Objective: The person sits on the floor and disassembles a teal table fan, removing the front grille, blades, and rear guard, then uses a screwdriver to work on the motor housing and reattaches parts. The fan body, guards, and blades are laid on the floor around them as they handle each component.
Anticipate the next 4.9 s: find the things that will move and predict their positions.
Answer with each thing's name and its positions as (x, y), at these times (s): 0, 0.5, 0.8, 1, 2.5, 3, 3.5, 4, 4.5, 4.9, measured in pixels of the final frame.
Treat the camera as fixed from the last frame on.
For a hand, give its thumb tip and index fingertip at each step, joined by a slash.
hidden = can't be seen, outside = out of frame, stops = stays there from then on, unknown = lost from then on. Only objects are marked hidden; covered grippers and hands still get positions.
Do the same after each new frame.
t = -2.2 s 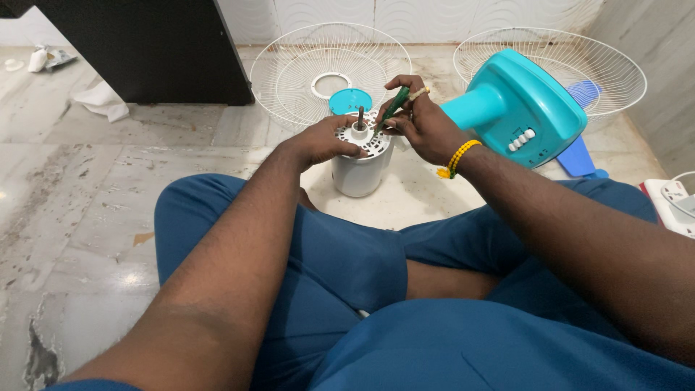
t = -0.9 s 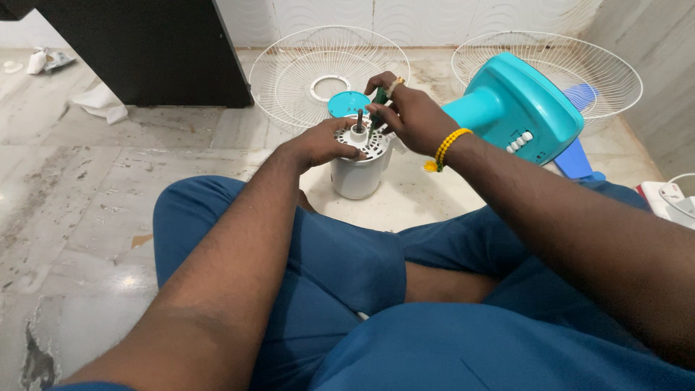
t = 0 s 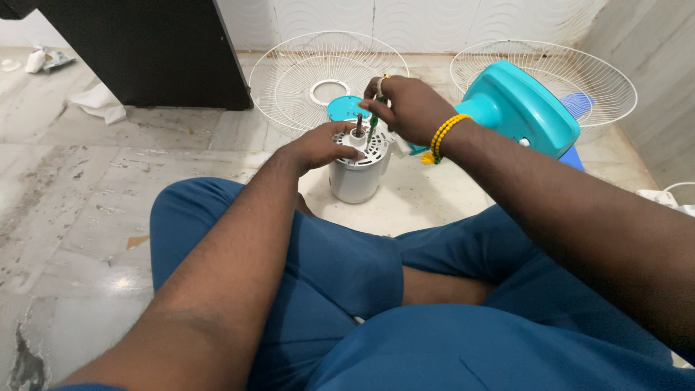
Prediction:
left hand: (359, 160)/(360, 131) (333, 100)/(346, 91) (355, 112)/(365, 105) (369, 122)/(373, 116) (380, 134)/(379, 126) (379, 136)/(367, 129) (375, 125)/(380, 117) (372, 123)/(381, 107) (376, 131)/(379, 130) (372, 127)/(379, 123)
right hand: (360, 105)/(369, 100) (361, 116)/(373, 105) (368, 110)/(374, 98) (374, 110)/(377, 101) (378, 112)/(380, 109) (366, 102)/(378, 107) (368, 111)/(372, 93) (371, 105)/(374, 98) (383, 105)/(380, 108) (370, 104)/(378, 104)

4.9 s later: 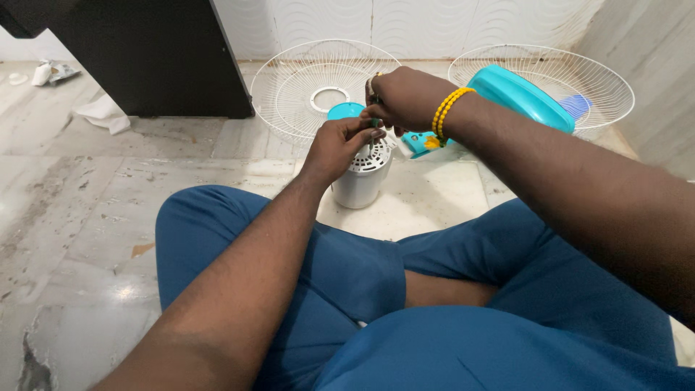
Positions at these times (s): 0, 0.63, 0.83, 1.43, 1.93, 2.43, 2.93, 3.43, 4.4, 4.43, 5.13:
left hand: (372, 134)/(379, 130) (370, 126)/(379, 118) (370, 125)/(379, 118) (370, 125)/(379, 115) (373, 125)/(379, 115) (372, 125)/(379, 114) (372, 127)/(378, 117) stops
right hand: (370, 111)/(378, 111) (368, 96)/(378, 89) (370, 101)/(380, 103) (384, 82)/(370, 71) (398, 68)/(365, 67) (415, 71)/(367, 65) (395, 80)/(358, 62) (375, 114)/(377, 103) (376, 108)/(374, 100) (376, 108)/(375, 101) (393, 75)/(364, 55)

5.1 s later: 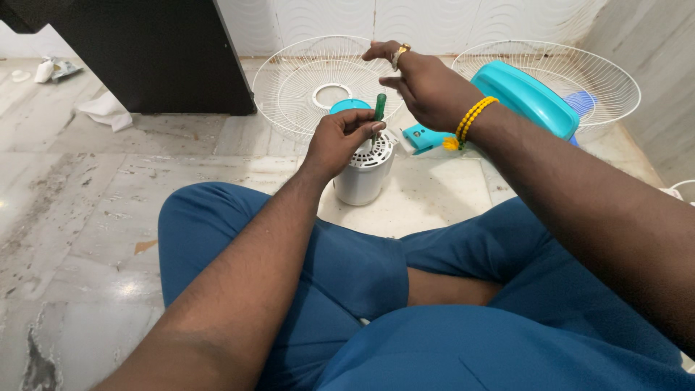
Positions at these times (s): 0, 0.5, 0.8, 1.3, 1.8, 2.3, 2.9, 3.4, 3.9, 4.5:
left hand: (377, 127)/(378, 117) (376, 126)/(379, 115) (377, 127)/(377, 115) (377, 128)/(377, 119) (375, 129)/(373, 122) (375, 131)/(373, 127) (377, 134)/(372, 130) (377, 131)/(372, 129) (375, 128)/(377, 120) (374, 129)/(377, 114)
right hand: (395, 72)/(367, 52) (378, 107)/(381, 97) (381, 106)/(375, 95) (382, 107)/(378, 95) (381, 108)/(385, 97) (381, 112)/(389, 104) (381, 112)/(389, 102) (379, 109)/(388, 99) (382, 104)/(377, 87) (396, 95)/(376, 92)

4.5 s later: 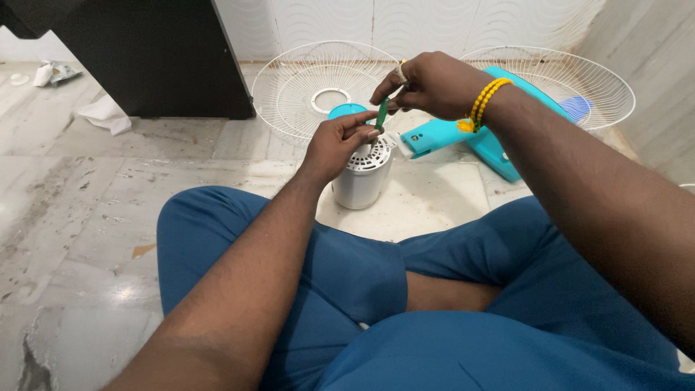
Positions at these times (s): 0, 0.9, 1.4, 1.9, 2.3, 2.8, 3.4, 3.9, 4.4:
green-handled screwdriver: (381, 116) (376, 116) (379, 113) (379, 114) (377, 118) (378, 120) (377, 121) (389, 119) (449, 138)
left hand: (373, 133)/(376, 117) (375, 135)/(372, 127) (374, 129)/(375, 119) (375, 132)/(374, 123) (377, 135)/(373, 128) (374, 138)/(372, 128) (374, 140)/(372, 133) (374, 145)/(370, 137) (369, 158)/(369, 149)
right hand: (395, 99)/(375, 96) (377, 106)/(383, 87) (382, 107)/(374, 95) (383, 113)/(376, 98) (381, 111)/(383, 100) (376, 109)/(379, 103) (373, 110)/(383, 106) (393, 112)/(393, 109) (454, 142)/(448, 143)

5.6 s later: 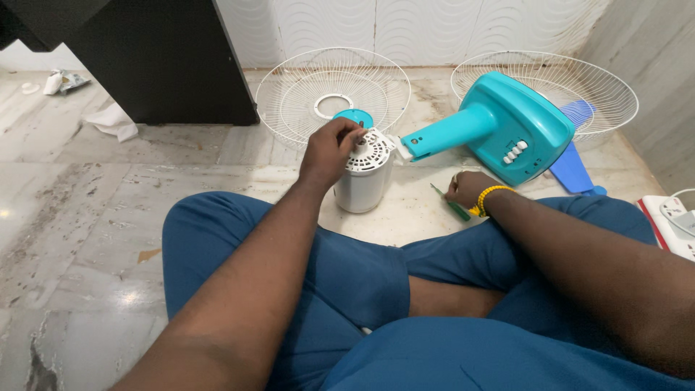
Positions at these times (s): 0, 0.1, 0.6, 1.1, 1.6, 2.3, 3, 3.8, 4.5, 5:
small metal screw: (362, 130) (361, 128) (364, 120) (361, 108) (380, 56) (447, 111) hidden hidden hidden hidden
left hand: (362, 133)/(359, 134) (360, 131)/(360, 132) (359, 123)/(359, 109) (355, 109)/(360, 106) (372, 58)/(375, 57) (444, 107)/(440, 108) (442, 156)/(448, 152) (426, 178)/(430, 174) (356, 85)/(363, 76) (352, 144)/(352, 137)
right hand: (443, 198)/(453, 197) (437, 183)/(449, 188) (405, 119)/(405, 121) (370, 109)/(368, 107) (388, 58)/(384, 58) (458, 115)/(455, 113) (475, 182)/(475, 183) (477, 193)/(471, 190) (460, 171)/(458, 174) (459, 221)/(454, 212)

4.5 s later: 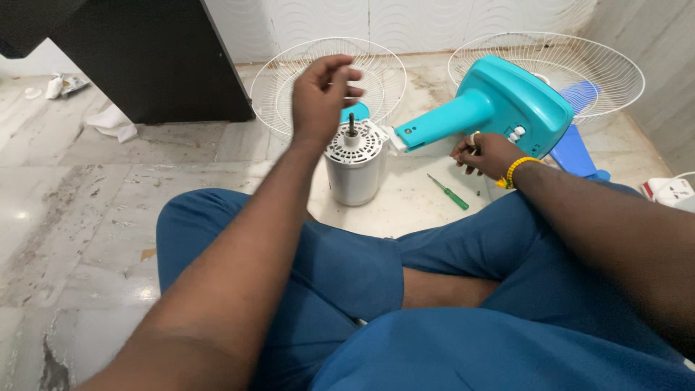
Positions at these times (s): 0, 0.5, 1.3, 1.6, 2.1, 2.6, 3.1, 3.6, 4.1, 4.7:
green-handled screwdriver: (450, 193) (447, 196) (476, 143) (480, 133) (472, 136) (443, 121) (403, 117) (368, 126) (356, 131) (358, 129)
teal table fan body with white motor housing: (354, 168) (357, 168) (357, 171) (351, 175) (350, 176) (352, 183) (358, 186) stops
left hand: (345, 73)/(352, 63) (346, 133)/(346, 127) (359, 149)/(349, 126) (350, 151)/(337, 135) (352, 149)/(335, 136) (362, 160)/(345, 143) (366, 163)/(351, 148) (352, 153)/(355, 146) stops
right hand: (458, 157)/(457, 160) (459, 208)/(453, 199) (461, 150)/(465, 140) (465, 140)/(466, 125) (462, 141)/(456, 134) (441, 118)/(441, 116) (405, 115)/(409, 92) (373, 132)/(369, 106) (364, 133)/(351, 104) (363, 131)/(354, 103)

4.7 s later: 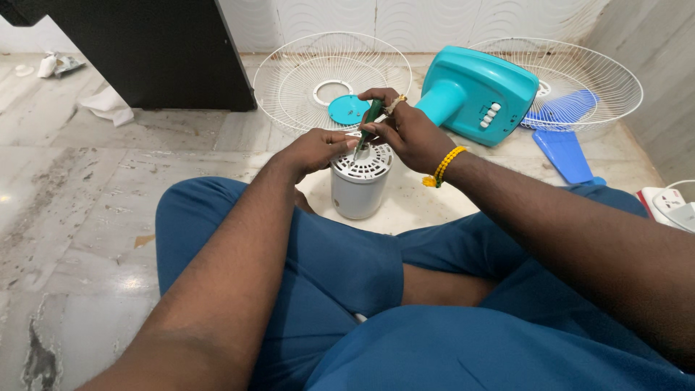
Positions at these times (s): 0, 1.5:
left hand: (355, 145)/(359, 143) (352, 135)/(355, 122)
right hand: (369, 126)/(362, 98) (352, 117)/(345, 111)

